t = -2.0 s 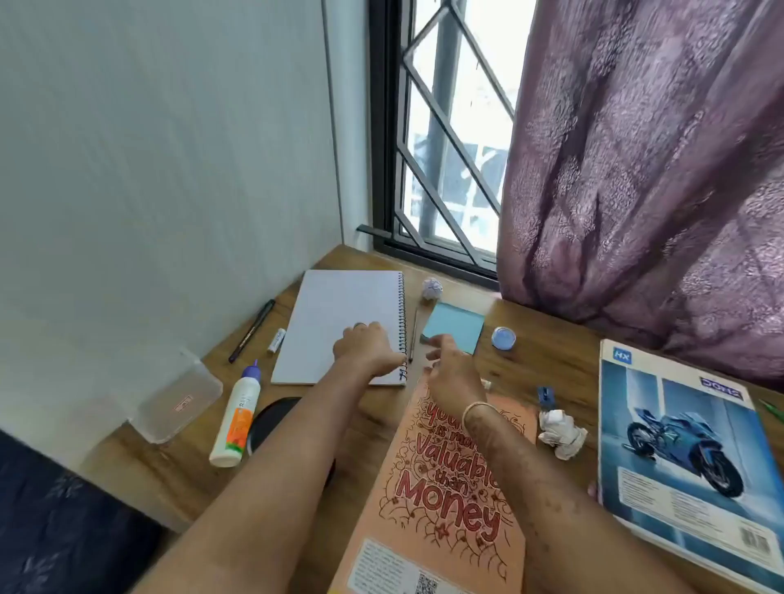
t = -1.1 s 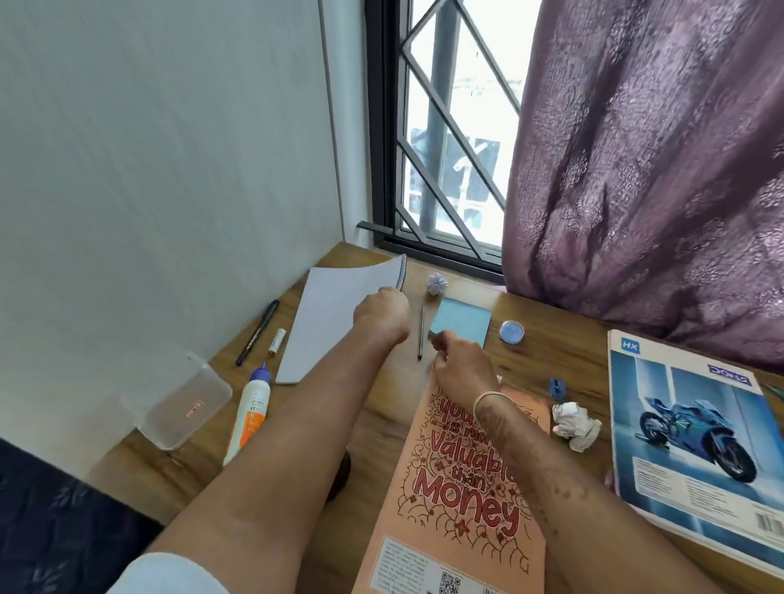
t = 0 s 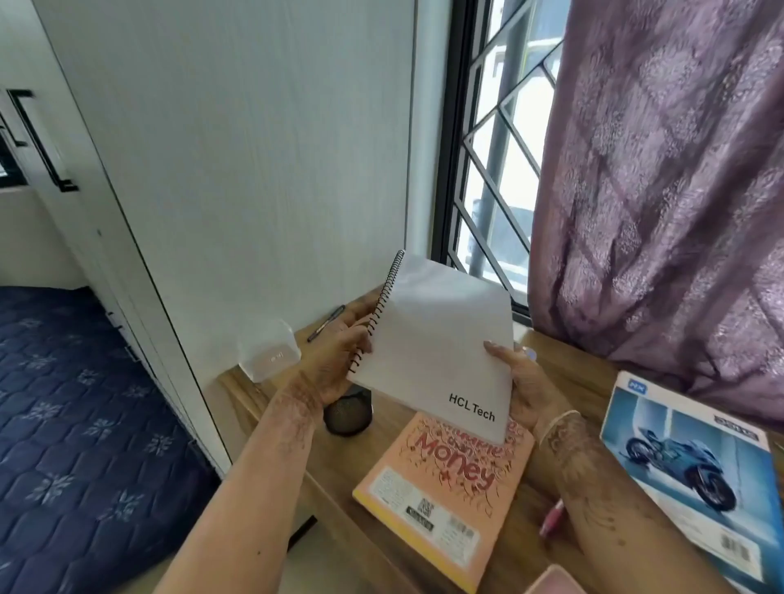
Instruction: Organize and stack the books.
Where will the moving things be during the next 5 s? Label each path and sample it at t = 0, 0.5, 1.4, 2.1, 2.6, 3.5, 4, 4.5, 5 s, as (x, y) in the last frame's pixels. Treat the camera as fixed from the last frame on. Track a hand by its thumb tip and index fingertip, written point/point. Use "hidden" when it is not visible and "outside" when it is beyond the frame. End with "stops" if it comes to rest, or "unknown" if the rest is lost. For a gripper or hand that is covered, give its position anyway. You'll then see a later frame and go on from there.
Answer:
white spiral notebook: (439, 340) (450, 361) (381, 376) (369, 385) (396, 389) (447, 477) (648, 456) (685, 483) (686, 481)
orange notebook with car cover: (447, 480) (447, 480) (447, 480) (490, 443) (434, 292) (513, 408) (560, 415) (579, 439) (586, 437)
blue motorcycle notebook: (688, 478) (688, 478) (688, 478) (688, 478) (688, 478) (688, 478) (688, 478) (688, 478) (721, 483)
left hand: (373, 349)/(390, 311) (411, 353)/(404, 328) (348, 363)/(362, 348) (335, 366)/(352, 353) (398, 380)/(410, 355) (444, 348)/(462, 365) (517, 400)/(516, 375) (545, 420)/(544, 394) (551, 418)/(551, 393)
right hand: (481, 345)/(474, 343) (491, 368)/(497, 353) (459, 490)/(521, 500) (479, 411)/(492, 410) (400, 317)/(409, 305) (534, 418)/(542, 433) (677, 450)/(674, 491) (692, 551)/(779, 565) (713, 520)/(773, 553)

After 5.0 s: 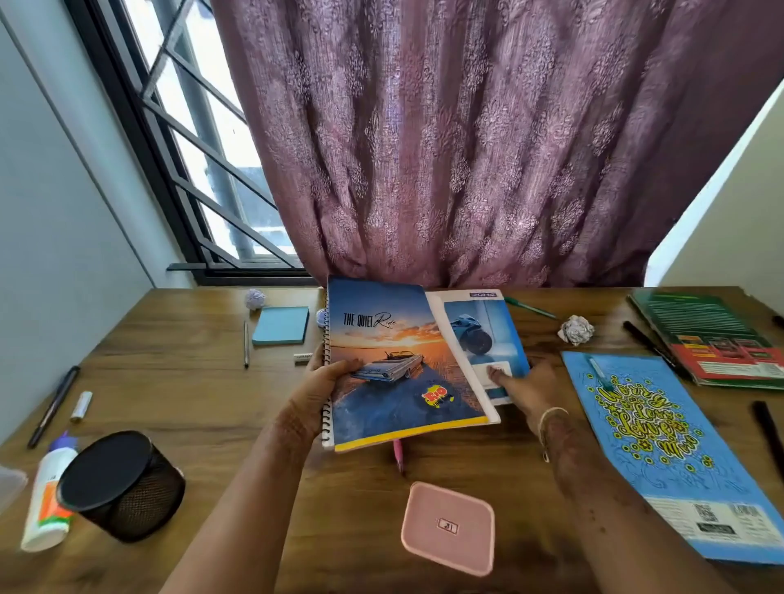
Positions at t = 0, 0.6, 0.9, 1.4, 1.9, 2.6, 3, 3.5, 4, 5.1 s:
white spiral notebook: (463, 358) (328, 400) (339, 428) (377, 462) (448, 482) (475, 554) (474, 538) (469, 523) (568, 499) (560, 463)
orange notebook with car cover: (396, 360) (386, 350) (376, 426) (463, 497) (551, 522) (580, 568) (576, 561) (571, 549) (622, 529) (664, 486)
blue motorcycle notebook: (481, 340) (428, 271) (438, 334) (496, 372) (550, 386) (535, 432) (540, 430) (540, 420) (559, 438) (761, 470)
light blue notebook with skier cover: (662, 438) (662, 438) (662, 438) (662, 438) (662, 438) (662, 438) (678, 432) (713, 416) (691, 383) (646, 374)
left hand: (362, 366)/(354, 343) (358, 355)/(349, 329) (370, 368)/(364, 339) (415, 399)/(421, 375) (481, 360)/(504, 379) (521, 457)/(500, 432) (521, 450)/(500, 425) (518, 437)/(497, 414) (603, 424)/(577, 393) (630, 379)/(596, 364)
right hand: (486, 371)/(517, 369) (439, 309)/(434, 276) (379, 389)/(350, 343) (558, 388)/(597, 372) (608, 434)/(620, 406) (685, 510)/(756, 499) (733, 477)/(764, 474) outside (678, 401)/(653, 379) (732, 406)/(751, 410)

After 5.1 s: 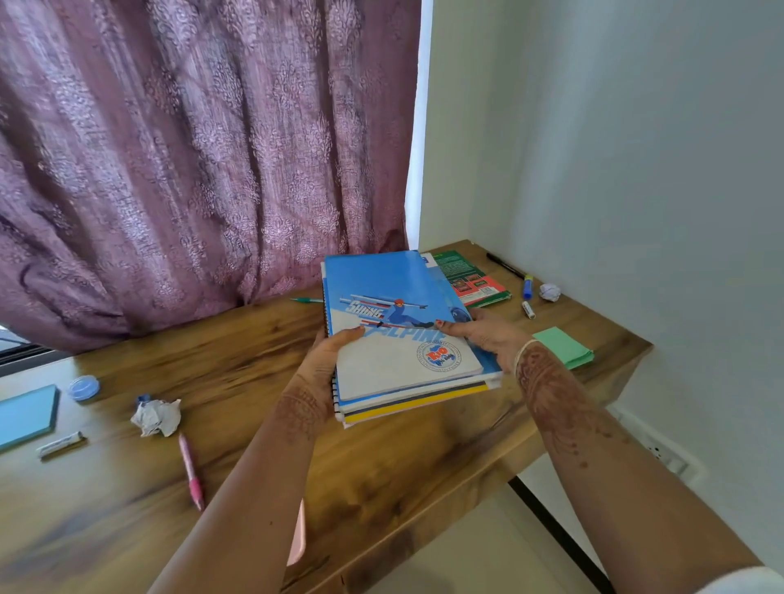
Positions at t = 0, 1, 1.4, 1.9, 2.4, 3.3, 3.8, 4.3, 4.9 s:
white spiral notebook: (345, 423) (384, 357) (384, 357) (373, 363) (374, 365) hidden hidden hidden hidden
orange notebook with car cover: (416, 402) (443, 332) (444, 332) (436, 334) (445, 336) (531, 411) (525, 494) (531, 513) (505, 474)
blue motorcycle notebook: (480, 361) (465, 288) (460, 283) (453, 280) (424, 342) (523, 376) (548, 422) (550, 442) (540, 423)
light blue notebook with skier cover: (394, 323) (426, 266) (425, 268) (414, 270) (416, 272) (517, 391) (517, 465) (522, 488) (495, 452)
green and red WHY book: (468, 279) (468, 279) (461, 271) (457, 245) (417, 186) (428, 338) (441, 386) (453, 410) (451, 385)
left hand: (370, 332)/(359, 330) (394, 292)/(385, 287) (397, 291)/(381, 290) (383, 293)/(367, 291) (385, 291)/(367, 289) (409, 348)/(383, 351) (402, 413)/(429, 418) (402, 424)/(423, 436) (405, 397)/(414, 399)
right hand: (435, 325)/(451, 323) (463, 294)/(483, 293) (462, 292)/(478, 289) (481, 236)/(484, 239) (448, 187)/(448, 176) (388, 410)/(391, 358) (508, 390)/(499, 392) (510, 411)/(501, 406) (498, 387)/(497, 385)

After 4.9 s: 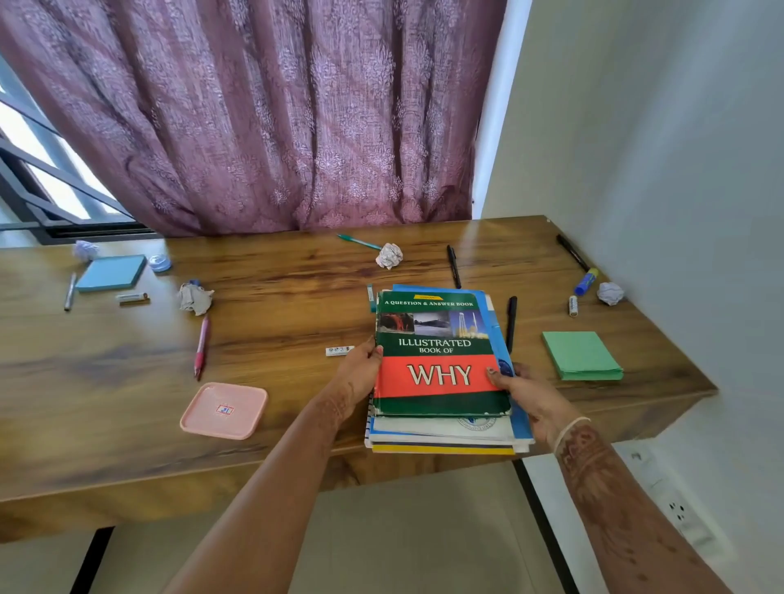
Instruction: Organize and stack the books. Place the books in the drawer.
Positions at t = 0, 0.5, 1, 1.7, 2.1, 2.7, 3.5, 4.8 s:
orange notebook with car cover: (441, 449) (434, 448) (463, 459) stops
blue motorcycle notebook: (519, 423) (510, 424) (507, 408) stops
wooden desk drawer: (502, 453) (502, 453) (502, 453) (490, 461) (490, 464) (488, 461) (521, 581) (527, 571)
left hand: (382, 347)/(394, 353) (386, 347)/(382, 330) (453, 427)/(444, 419) (424, 469)/(446, 436) (420, 472)/(446, 437) (421, 480)/(444, 439) outside/(451, 592) outside
right hand: (481, 370)/(484, 369) (478, 367)/(497, 362) (563, 460)/(548, 459) (502, 438)/(482, 432) (508, 441)/(487, 434) (508, 443)/(487, 439) outside/(535, 579) outside/(549, 578)

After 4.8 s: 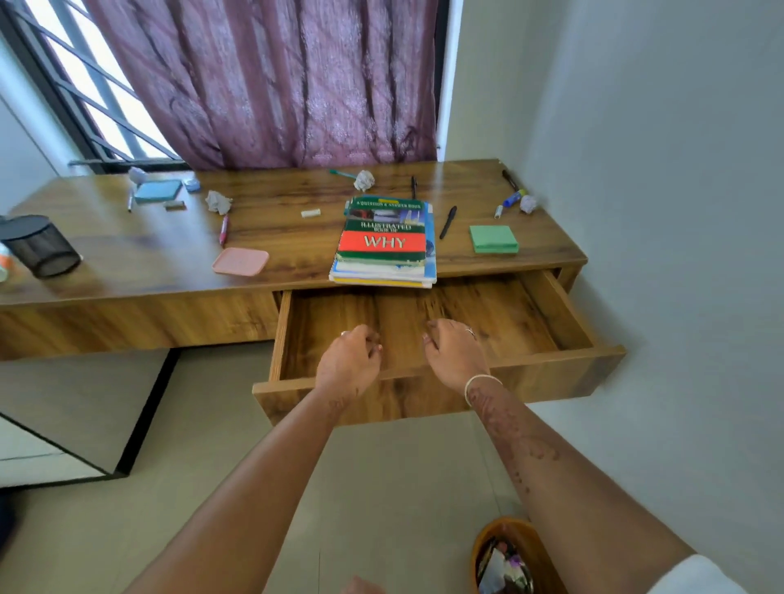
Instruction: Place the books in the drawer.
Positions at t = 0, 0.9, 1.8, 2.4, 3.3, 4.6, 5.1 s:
orange notebook with car cover: (380, 283) (383, 284) (393, 283) (434, 378) (478, 353) hidden hidden
blue motorcycle notebook: (430, 257) (428, 232) (447, 230) (509, 313) (524, 303) hidden hidden
light blue notebook with skier cover: (380, 269) (382, 269) (392, 265) (436, 357) (477, 334) (456, 300) (459, 296)
green and red WHY book: (385, 230) (384, 227) (389, 221) (436, 305) (469, 296) (500, 306) (507, 306)
left hand: (378, 344)/(376, 336) (351, 239)/(338, 250) (366, 236)/(355, 252) (410, 326)/(379, 338) (451, 303)/(431, 324) (488, 342)/(464, 325) (487, 343)/(473, 321)
right hand: (425, 333)/(431, 321) (410, 235)/(434, 252) (421, 232)/(437, 239) (482, 320)/(501, 325) (505, 300)/(513, 308) (521, 334)/(520, 326) (529, 331)/(536, 328)

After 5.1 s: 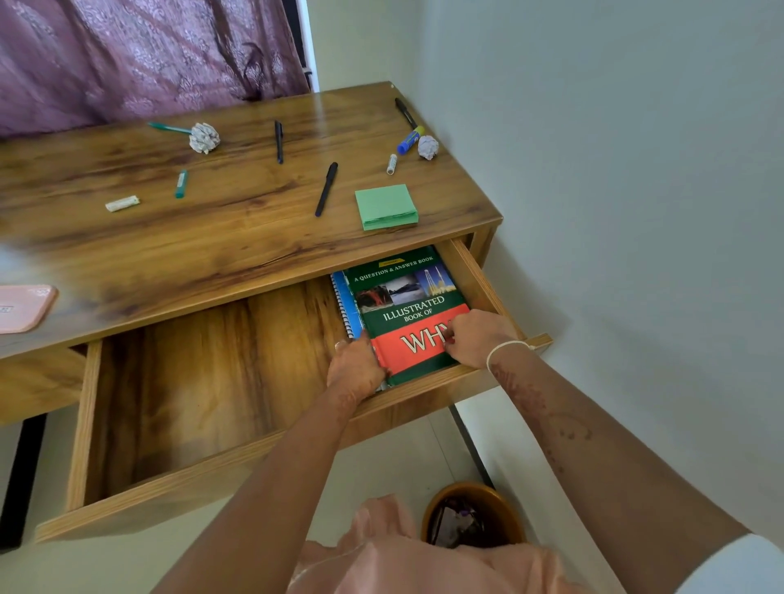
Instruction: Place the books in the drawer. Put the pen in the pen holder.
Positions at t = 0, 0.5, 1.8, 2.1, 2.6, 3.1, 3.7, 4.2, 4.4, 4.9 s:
green and red WHY book: (410, 314) (412, 314) (253, 401) hidden hidden hidden hidden hidden hidden hidden
left hand: (392, 365)/(374, 334) (388, 368)/(367, 325) outside outside outside outside outside outside outside outside
right hand: (441, 339)/(450, 329) (437, 340)/(435, 321) outside outside outside outside outside outside outside outside

